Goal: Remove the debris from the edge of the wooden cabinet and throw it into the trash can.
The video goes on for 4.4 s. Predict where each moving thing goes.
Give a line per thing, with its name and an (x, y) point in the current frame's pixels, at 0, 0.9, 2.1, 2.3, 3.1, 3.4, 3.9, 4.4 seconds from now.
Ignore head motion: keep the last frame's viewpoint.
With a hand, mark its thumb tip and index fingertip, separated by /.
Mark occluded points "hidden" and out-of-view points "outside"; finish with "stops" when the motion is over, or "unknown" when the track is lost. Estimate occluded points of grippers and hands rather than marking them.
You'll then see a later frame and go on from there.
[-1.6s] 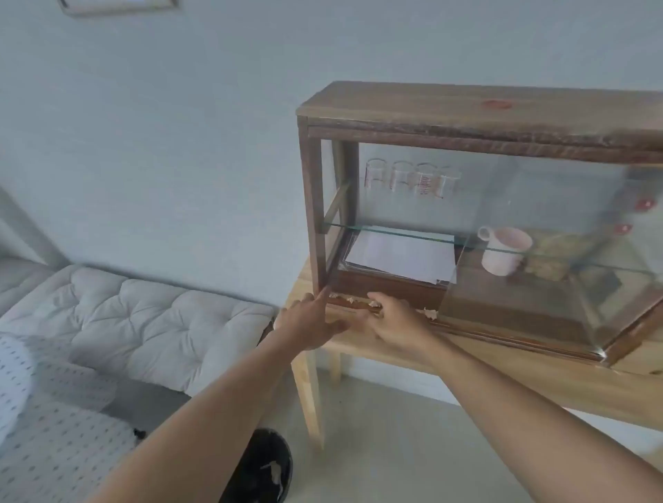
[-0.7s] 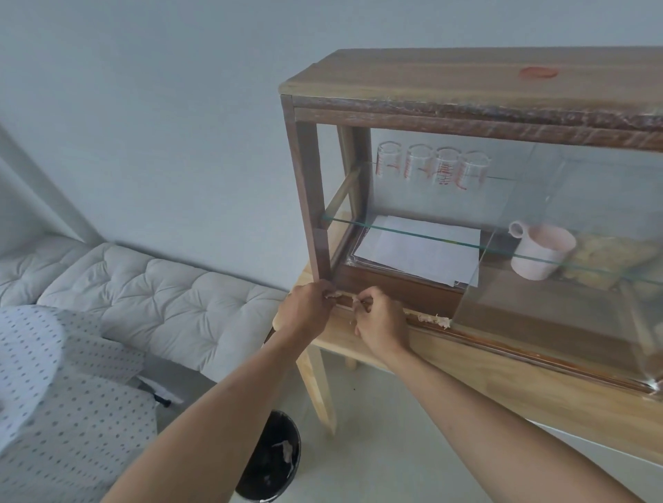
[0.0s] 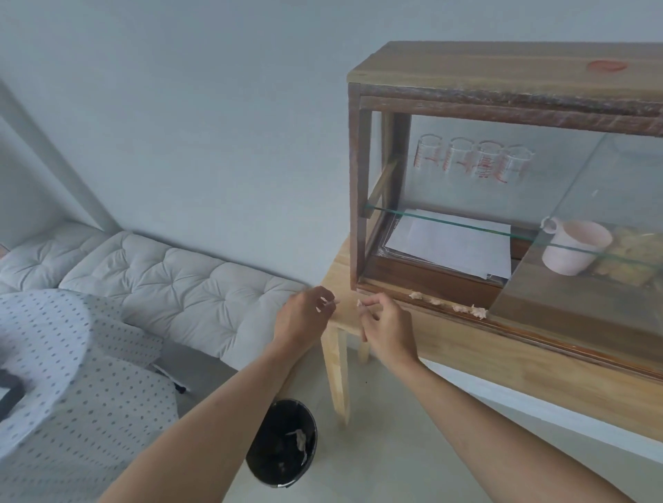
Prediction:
small beige debris scrap: (331, 302) (232, 412) hidden hidden hidden hidden hidden hidden
small beige debris scrap: (360, 303) (269, 397) hidden hidden hidden hidden hidden hidden
left hand: (333, 300)/(333, 297) (229, 411)/(233, 413) (261, 339)/(253, 318) (282, 308)/(275, 285) (410, 300)/(405, 274) (418, 299)/(419, 286) (420, 293)/(411, 293) (404, 292)/(400, 299)
right hand: (360, 305)/(361, 308) (271, 396)/(273, 398) (287, 334)/(294, 321) (305, 306)/(312, 295) (440, 300)/(450, 289) (435, 307)/(438, 294) (438, 304)/(436, 305) (444, 315)/(442, 317)

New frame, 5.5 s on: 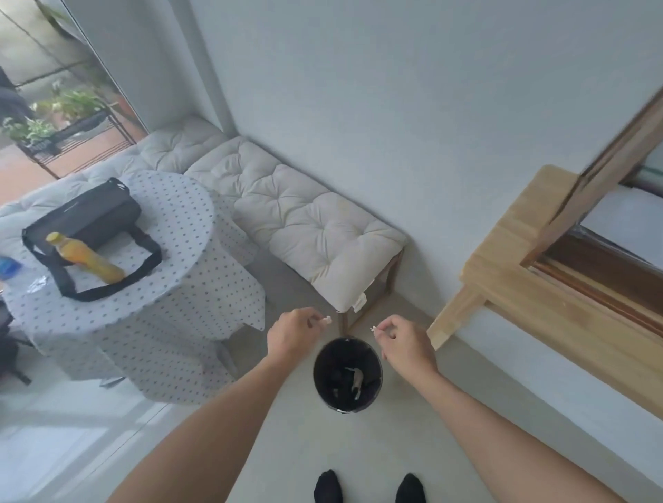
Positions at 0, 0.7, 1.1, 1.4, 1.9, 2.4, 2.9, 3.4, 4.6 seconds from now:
small beige debris scrap: outside outside outside outside outside outside outside outside (575, 290)
crumpled pale debris scrap: outside outside outside outside outside outside outside outside (629, 315)
left hand: (326, 317)/(323, 322) (332, 323)/(325, 304) (375, 281)/(364, 252) (431, 250)/(423, 214) (553, 273)/(543, 232) (651, 310)/(647, 267) outside outside (576, 291)/(571, 292)
right hand: (377, 328)/(380, 336) (384, 324)/(389, 313) (438, 289)/(449, 271) (516, 279)/(528, 255) outside outside outside outside (636, 316)/(628, 320)

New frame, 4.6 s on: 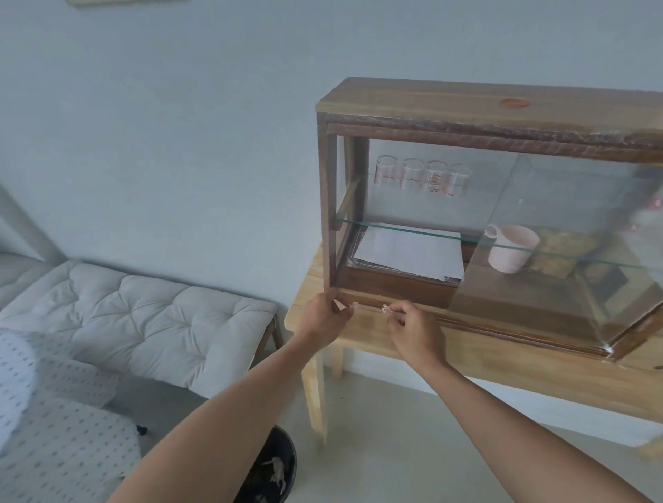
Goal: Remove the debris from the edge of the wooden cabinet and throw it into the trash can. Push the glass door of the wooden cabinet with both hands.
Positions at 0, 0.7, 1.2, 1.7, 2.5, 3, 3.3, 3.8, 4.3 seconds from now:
small beige debris scrap: (351, 306) (233, 355) hidden hidden hidden hidden hidden hidden hidden
crumpled pale debris scrap: (386, 309) (261, 350) (229, 412) hidden hidden hidden hidden hidden hidden
sliding glass cabinet door: (568, 252) (568, 252) (568, 252) (568, 252) (568, 252) (568, 252) (569, 253) (548, 247) (485, 236)
left hand: (352, 306)/(349, 308) (234, 355)/(228, 359) (197, 417)/(198, 411) (201, 411)/(201, 399) (295, 295)/(292, 285) (337, 296)/(316, 249) (345, 299)/(322, 247) stops
right hand: (387, 309)/(387, 313) (261, 349)/(267, 354) (231, 403)/(236, 398) (249, 383)/(253, 374) (363, 306)/(367, 294) (464, 316)/(469, 302) (508, 300)/(523, 253) (478, 280)/(500, 232) (419, 269)/(426, 219)

